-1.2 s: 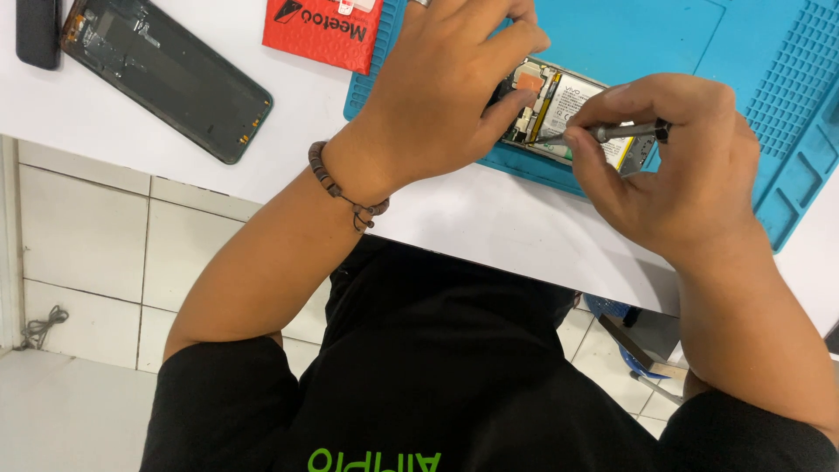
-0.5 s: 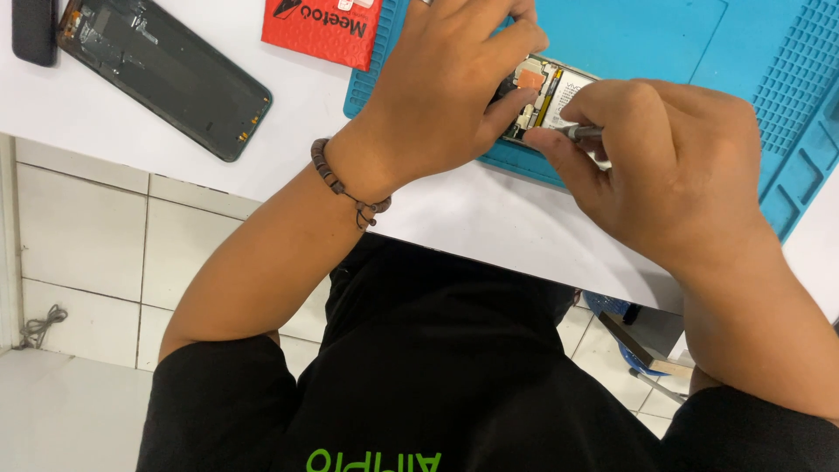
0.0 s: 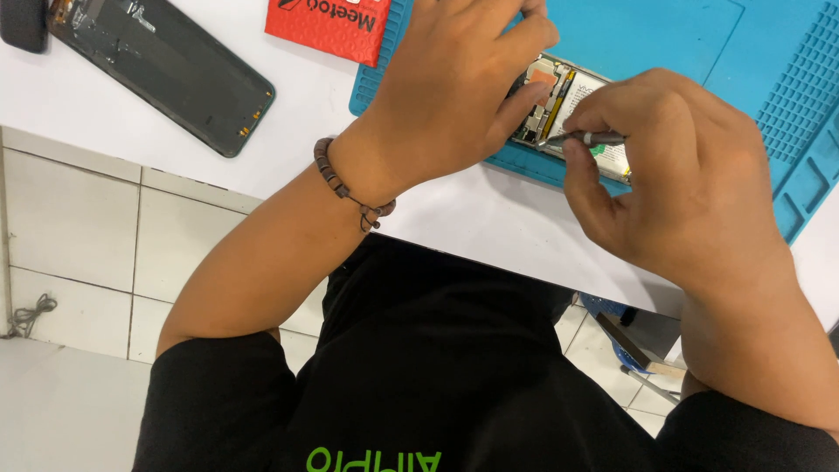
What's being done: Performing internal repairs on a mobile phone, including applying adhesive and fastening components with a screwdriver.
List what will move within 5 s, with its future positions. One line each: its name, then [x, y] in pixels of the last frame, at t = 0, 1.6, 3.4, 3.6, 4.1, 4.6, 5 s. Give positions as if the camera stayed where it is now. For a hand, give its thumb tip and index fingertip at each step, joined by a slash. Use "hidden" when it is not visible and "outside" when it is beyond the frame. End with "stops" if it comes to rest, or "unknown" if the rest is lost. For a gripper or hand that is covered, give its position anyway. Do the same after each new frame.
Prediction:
silver precision screwdriver: [583, 138] [587, 137] hidden [807, 153] stops
opened smartphone with exposed battery: [574, 108] [579, 120] [579, 120] [579, 120] [587, 118] [731, 86] outside
dark phone back cover: [164, 68] [164, 68] [164, 68] [174, 61] [153, 67] [218, 60] [571, 111]
right hand: [586, 127]/[596, 122] [576, 127]/[606, 116] [676, 181]/[730, 134] [607, 179]/[660, 100] [597, 176]/[632, 74] [748, 114]/[725, 48] outside

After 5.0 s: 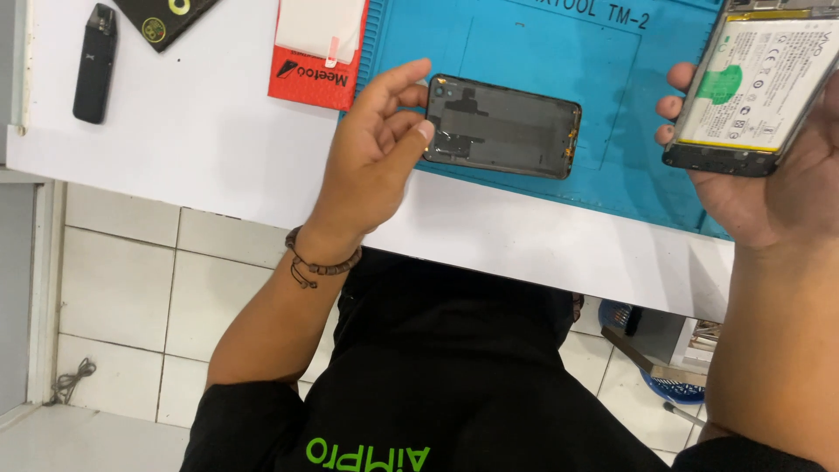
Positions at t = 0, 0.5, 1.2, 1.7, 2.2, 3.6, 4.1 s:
opened smartphone with exposed battery: [754, 76] [714, 83] [664, 89] [553, 132] [517, 143] [508, 154] [516, 167]
dark phone back cover: [502, 127] [516, 143] [515, 145] [475, 144] hidden [507, 115] [514, 136]
left hand: [422, 128]/[425, 68] [450, 146]/[458, 95] [446, 146]/[458, 95] [443, 141]/[460, 92] [443, 141]/[460, 93] [473, 136]/[478, 120] [478, 150]/[488, 136]
right hand: [836, 79]/[721, 34] [788, 96]/[674, 36] [731, 102]/[632, 48] [551, 186]/[582, 111] [523, 191]/[546, 118] [513, 190]/[543, 137] [523, 202]/[551, 160]

